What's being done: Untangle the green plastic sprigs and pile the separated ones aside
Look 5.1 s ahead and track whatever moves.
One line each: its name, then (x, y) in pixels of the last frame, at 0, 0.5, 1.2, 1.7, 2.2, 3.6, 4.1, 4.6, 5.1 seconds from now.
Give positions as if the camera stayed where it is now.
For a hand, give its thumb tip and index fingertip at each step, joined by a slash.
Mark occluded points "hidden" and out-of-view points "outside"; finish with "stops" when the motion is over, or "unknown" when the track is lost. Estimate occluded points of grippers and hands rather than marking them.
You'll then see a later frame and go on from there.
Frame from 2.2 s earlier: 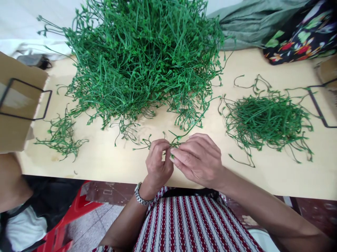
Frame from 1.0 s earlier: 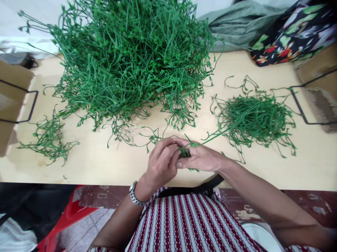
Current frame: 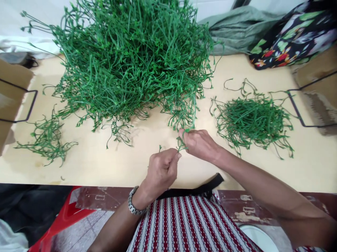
green plastic sprig bunch with long stem: (186, 134) (233, 127) hidden hidden hidden hidden hidden hidden hidden
small green plastic sprig bunch: (178, 147) (174, 144) (169, 141) (176, 153) (181, 152) (183, 147) (187, 148) (186, 148) (183, 149)
right hand: (188, 140)/(180, 134) (225, 118)/(222, 113) (240, 121)/(234, 113) (183, 159)/(182, 153) (193, 158)/(183, 150) (179, 163)/(175, 137) (187, 152)/(183, 149) (186, 154)/(184, 151) (188, 152)/(183, 154)

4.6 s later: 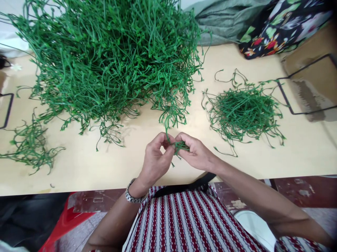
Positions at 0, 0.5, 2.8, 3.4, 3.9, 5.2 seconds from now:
fan-shaped green plastic sprig cluster: (173, 113) (173, 113) (173, 113) (181, 137) (188, 147) (188, 147)
tangled green plastic sprig bunch: hidden hidden hidden hidden (166, 97) (169, 120)
left hand: (173, 146)/(174, 145) (172, 147)/(168, 143) (93, 149)/(96, 148) (145, 103)/(144, 90) (168, 118)/(172, 112) (168, 147)/(178, 138)
right hand: (179, 151)/(176, 148) (181, 149)/(175, 151) (195, 117)/(192, 108) (208, 145)/(194, 143) (197, 130)/(194, 125) (191, 139)/(177, 137)

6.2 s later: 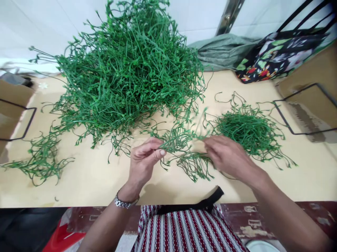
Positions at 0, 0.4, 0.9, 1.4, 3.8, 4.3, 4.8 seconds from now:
tangled green plastic sprig bunch: (178, 140) (181, 140) (180, 134) (181, 136) (179, 142) (183, 138) (187, 140)
left hand: (166, 154)/(163, 150) (173, 152)/(175, 149) (177, 139)/(177, 144) (180, 136)/(175, 141) (179, 106)/(173, 124) (183, 108)/(174, 124) (189, 112)/(179, 124)
right hand: (210, 149)/(201, 143) (193, 139)/(187, 138) (181, 148)/(173, 122) (178, 143)/(176, 137) (169, 152)/(171, 123) (185, 147)/(173, 141) (198, 128)/(182, 141)

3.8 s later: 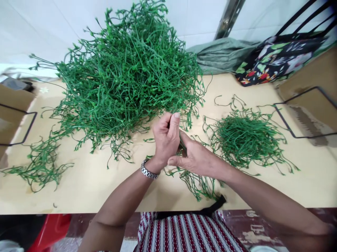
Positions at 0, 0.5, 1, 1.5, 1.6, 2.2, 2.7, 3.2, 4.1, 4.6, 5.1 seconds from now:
tangled green plastic sprig bunch: (179, 148) (182, 144) (187, 147) (176, 144) (174, 146) (177, 152) (185, 144) (189, 144) (205, 145) (203, 141) (199, 142)
handful of green plastic sprigs: hidden hidden hidden hidden hidden (188, 149) (221, 138) (253, 135) hidden hidden hidden
left hand: (178, 112)/(172, 131) (182, 113)/(173, 130) (189, 117)/(179, 130) (183, 108)/(176, 122) (179, 107)/(174, 121) (182, 105)/(177, 119) (181, 116)/(180, 131) (176, 124)/(174, 138) (210, 141)/(200, 145) (204, 138)/(197, 138) (200, 136)/(197, 138)
right hand: (168, 159)/(170, 128) (185, 153)/(173, 147) (198, 136)/(181, 147) (177, 141)/(177, 145) (178, 141)/(178, 143) (188, 158)/(190, 164) (218, 149)/(212, 153) (252, 135)/(261, 122) (211, 162)/(207, 146) (228, 146)/(221, 141) (266, 124)/(277, 108)

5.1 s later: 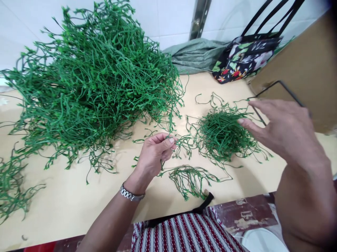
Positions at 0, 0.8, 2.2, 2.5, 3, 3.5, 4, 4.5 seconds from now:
tangled green plastic sprig bunch: (178, 146) (174, 149) (154, 166) (173, 153) (150, 161) (142, 164) (148, 165) (149, 163)
left hand: (177, 140)/(176, 141) (182, 154)/(178, 158) (165, 195)/(166, 208) (183, 157)/(178, 160) (155, 184)/(161, 192) (128, 133)/(129, 142) (147, 159)/(148, 158) (155, 164)/(154, 167)
right hand: (238, 120)/(246, 105) (183, 161)/(189, 162) (217, 175)/(214, 187) (187, 159)/(181, 150) (230, 151)/(228, 161) (203, 138)/(196, 124) (163, 153)/(160, 152) (160, 178)/(141, 135)

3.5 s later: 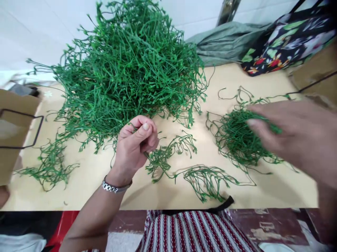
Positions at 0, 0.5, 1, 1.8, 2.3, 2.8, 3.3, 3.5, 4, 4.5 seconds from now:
tangled green plastic sprig bunch: (166, 155) (167, 157) (169, 155) (176, 156) (174, 157) (176, 159) (178, 167) (183, 172) (188, 170) (184, 171)
left hand: (154, 124)/(154, 133) (167, 151)/(167, 150) (175, 157)/(173, 159) (183, 151)/(185, 155) (181, 149)/(181, 148) (179, 153)/(172, 150) (185, 159)/(181, 162) (187, 172)/(182, 178) (189, 203)/(178, 216) (182, 206)/(173, 221)
right hand: (230, 135)/(222, 119) (182, 147)/(178, 146) (180, 171)/(163, 127) (175, 163)/(163, 142) (181, 155)/(185, 157) (178, 156)/(183, 161) (193, 149)/(187, 151) (195, 156)/(192, 160) (206, 182)/(216, 190) (206, 183)/(220, 192)

